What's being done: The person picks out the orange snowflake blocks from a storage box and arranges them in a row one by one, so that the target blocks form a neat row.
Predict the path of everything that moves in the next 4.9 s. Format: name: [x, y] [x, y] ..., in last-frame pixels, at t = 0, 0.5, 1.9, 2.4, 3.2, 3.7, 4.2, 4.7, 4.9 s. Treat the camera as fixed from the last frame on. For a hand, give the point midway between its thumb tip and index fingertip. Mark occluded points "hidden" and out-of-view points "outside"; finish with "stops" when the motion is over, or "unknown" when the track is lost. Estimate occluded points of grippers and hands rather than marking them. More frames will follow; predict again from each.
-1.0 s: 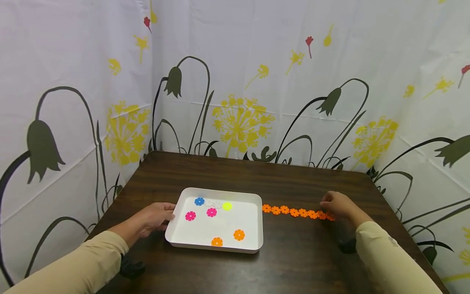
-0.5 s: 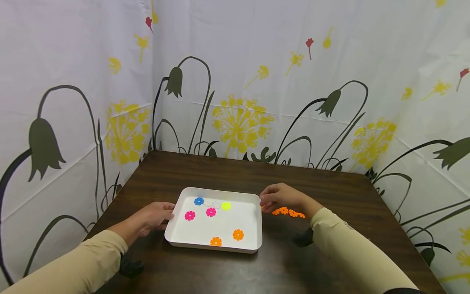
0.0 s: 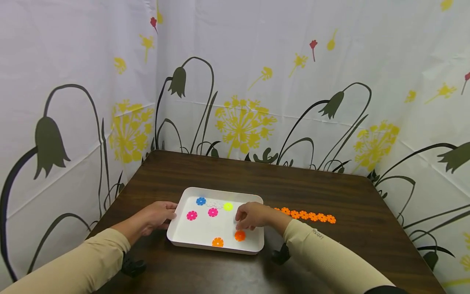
orange snowflake block: [240, 235] [240, 236] [332, 210] [338, 219] stops
orange snowflake block: [218, 243] [218, 243] [218, 243] [218, 243] [218, 243] [218, 243] [217, 242] [218, 240] [225, 225]
right hand: [228, 224] [227, 231] [320, 206] [328, 214] [254, 194] [213, 219] [207, 239] [210, 239] [218, 224]

